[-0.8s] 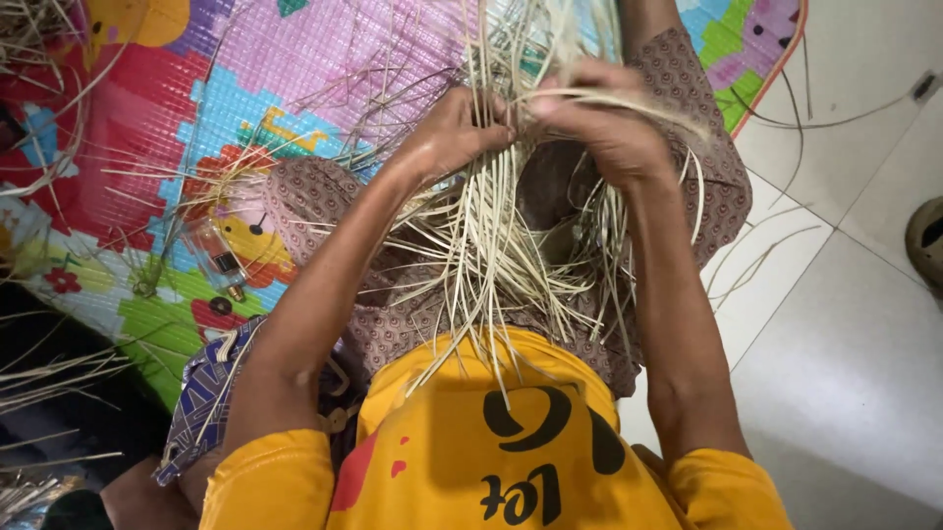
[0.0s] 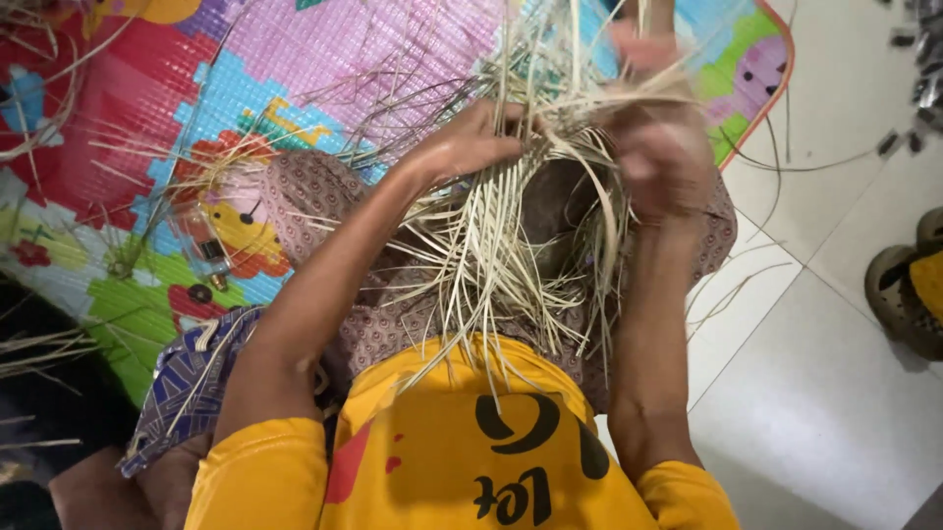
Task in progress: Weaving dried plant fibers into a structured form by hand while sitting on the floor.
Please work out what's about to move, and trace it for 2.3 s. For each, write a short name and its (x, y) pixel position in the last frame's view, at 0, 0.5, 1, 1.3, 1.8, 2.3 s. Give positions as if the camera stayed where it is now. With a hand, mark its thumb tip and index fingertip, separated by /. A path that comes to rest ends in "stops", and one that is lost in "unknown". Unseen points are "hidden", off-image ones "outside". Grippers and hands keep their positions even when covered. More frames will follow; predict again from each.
left hand: (530, 148)/(535, 127) (517, 141)/(506, 104) (515, 134)/(507, 127) (514, 135)/(509, 133) (516, 134)/(508, 120) (538, 122)/(502, 135)
right hand: (633, 119)/(654, 51) (578, 171)/(585, 142) (533, 133)/(542, 110) (520, 140)/(534, 128) (538, 124)/(543, 118) (529, 132)/(537, 130)

